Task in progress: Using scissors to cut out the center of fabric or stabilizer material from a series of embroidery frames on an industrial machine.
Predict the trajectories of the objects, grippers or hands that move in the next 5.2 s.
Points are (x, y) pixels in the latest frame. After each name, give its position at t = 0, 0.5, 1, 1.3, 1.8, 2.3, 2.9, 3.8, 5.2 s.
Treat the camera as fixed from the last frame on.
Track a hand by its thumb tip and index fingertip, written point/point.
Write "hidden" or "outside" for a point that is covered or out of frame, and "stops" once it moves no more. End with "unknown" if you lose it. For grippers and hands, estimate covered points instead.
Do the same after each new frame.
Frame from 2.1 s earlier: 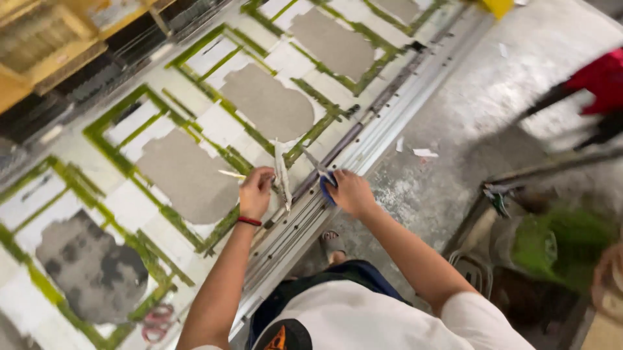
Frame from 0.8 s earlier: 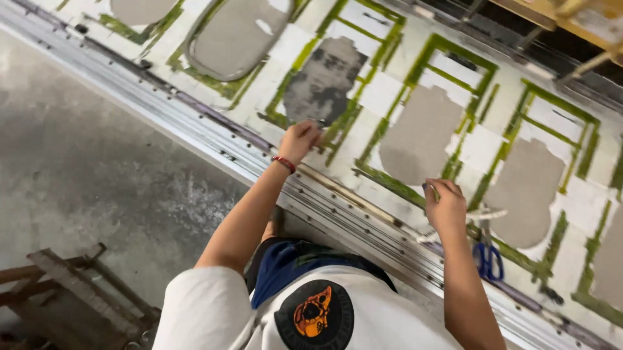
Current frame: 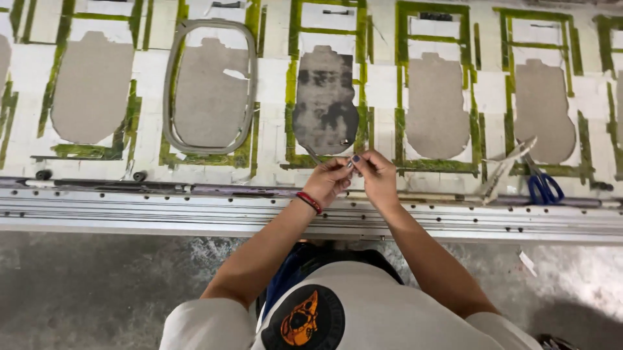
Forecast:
small red-handled scissors: (325, 171) (325, 171) (325, 171) (325, 171) (325, 171) (336, 176) (456, 167) stops
gray oval embroidery hoop: (211, 87) (211, 87) (211, 87) (211, 87) (211, 87) (215, 83) (214, 58) (318, 83) (319, 79)
small metal bobbin case: (345, 142) (340, 131) (159, 145) (31, 155) (71, 158) stops
left hand: (353, 166)/(349, 166) (338, 134)/(342, 121) outside (15, 157)/(16, 152) (80, 121)/(78, 122) (177, 101)/(162, 96) (182, 70)/(180, 61) (277, 99)/(271, 83) (279, 100)/(274, 85)
right hand: (356, 155)/(354, 163) (579, 229)/(595, 234) (472, 226)/(479, 209) (432, 270)/(437, 254) (460, 294)/(443, 302) (328, 184)/(339, 165) (424, 162)/(428, 146) (357, 104)/(361, 80) (358, 100)/(362, 78)

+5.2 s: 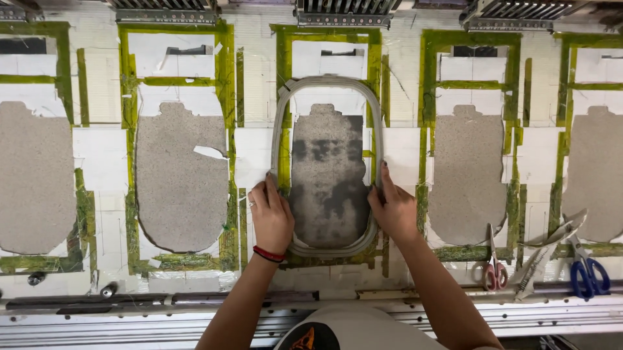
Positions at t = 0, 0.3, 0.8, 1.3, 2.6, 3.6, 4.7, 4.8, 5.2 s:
blue-handled scissors: (584, 266) (584, 266) (584, 266) (584, 266) (588, 258) (362, 260) (372, 244) (371, 245) (376, 247)
gray oval embroidery hoop: (327, 166) (326, 162) (328, 179) (327, 176) (339, 192) (324, 163) stops
left hand: (277, 194)/(271, 177) (278, 191)/(271, 173) (277, 197)/(273, 179) (279, 198)/(273, 179) (343, 269)/(349, 255) (365, 184)/(365, 183) (363, 176)/(360, 188) stops
right hand: (377, 187)/(382, 164) (378, 185)/(382, 162) (374, 186)/(383, 166) (379, 186)/(382, 168) (570, 275)/(605, 282) (362, 263)/(346, 278) (366, 242)/(358, 262) (365, 243)/(359, 264) (363, 246)/(365, 269)

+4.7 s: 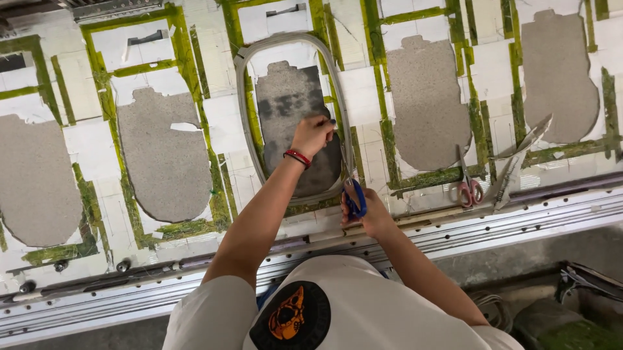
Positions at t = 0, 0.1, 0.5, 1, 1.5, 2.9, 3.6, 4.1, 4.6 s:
blue-handled scissors: (352, 185) (351, 186) (353, 186) (349, 181) (351, 173) (349, 152) (348, 144) (351, 140) (351, 137)
left hand: (333, 125)/(333, 137) (332, 124)/(333, 137) (330, 125)/(333, 135) (333, 131)/(337, 138) (332, 130)/(335, 139) (338, 127)/(339, 132) (335, 127)/(336, 131) (331, 101)/(334, 112) (333, 99)/(337, 110)
right hand: (343, 180)/(341, 202) (343, 182)/(341, 203) (341, 185)/(346, 205) (344, 175)/(344, 199) (342, 176)/(348, 192) (339, 138)/(347, 165) (331, 132)/(341, 157) (335, 129)/(345, 154) (334, 130)/(345, 149)

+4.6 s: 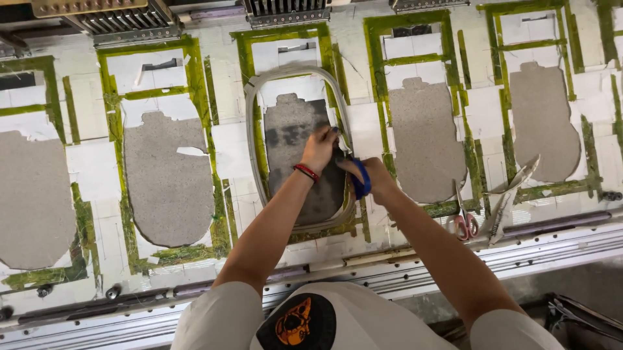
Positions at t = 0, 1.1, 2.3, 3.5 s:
blue-handled scissors: (356, 172) (351, 159) (356, 135) (352, 120)
white taped stabilizer strip: (342, 144) (336, 137) (340, 137) (336, 125)
left hand: (335, 132)/(338, 141) (336, 128)/(339, 138) (337, 117)/(337, 121) (338, 114)/(345, 116)
right hand: (338, 163)/(348, 181) (333, 144)/(343, 168) (336, 121)/(349, 144) (333, 108)/(346, 130)

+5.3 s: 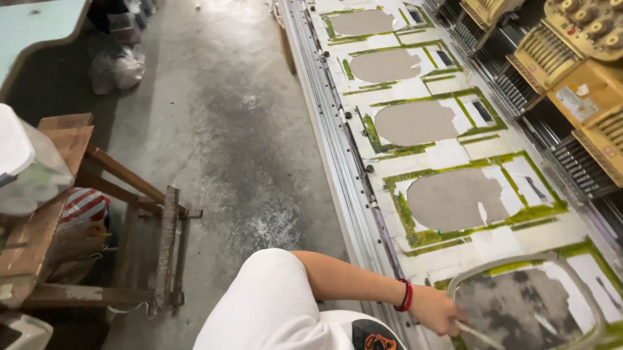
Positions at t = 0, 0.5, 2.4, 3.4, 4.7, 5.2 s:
blue-handled scissors: hidden outside hidden outside (526, 288) (537, 276)
gray oval embroidery hoop: (526, 306) (526, 306) (526, 306) (537, 317) stops
white taped stabilizer strip: (479, 335) outside hidden outside stops
left hand: (450, 330)/(462, 333) outside (343, 243)/(341, 241) (490, 282)/(508, 268) (499, 284)/(491, 286) (502, 285)/(494, 282)

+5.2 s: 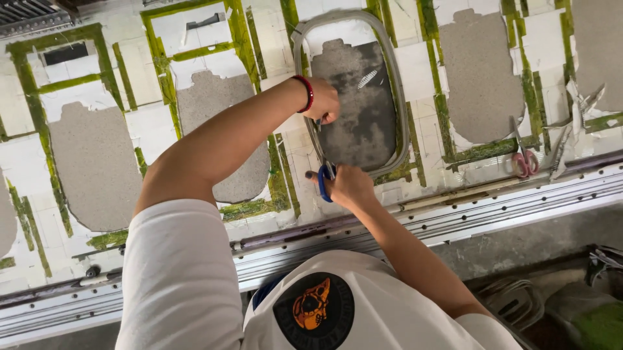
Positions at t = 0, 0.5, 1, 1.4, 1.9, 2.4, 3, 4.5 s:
blue-handled scissors: (324, 170) (323, 164) (323, 163) (320, 154) (315, 144) (313, 136) (308, 126) (308, 111)
yellow-green taped stabilizer strip: hidden hidden hidden (325, 116) (323, 113) (323, 101) (324, 92) (331, 59)
left hand: (318, 115)/(315, 122) (322, 118)/(321, 121) (320, 118)/(322, 121) (321, 119)/(323, 120) (325, 112)/(325, 113) (334, 101)/(330, 101) (338, 86)/(336, 88) (349, 46)/(349, 49)
right hand: (317, 179)/(336, 186) (315, 173)/(328, 187) (314, 163)/(326, 184) (310, 155)/(331, 173) (299, 152)/(323, 162) (301, 138)/(322, 158) (294, 127)/(314, 149) (301, 113)/(316, 128)

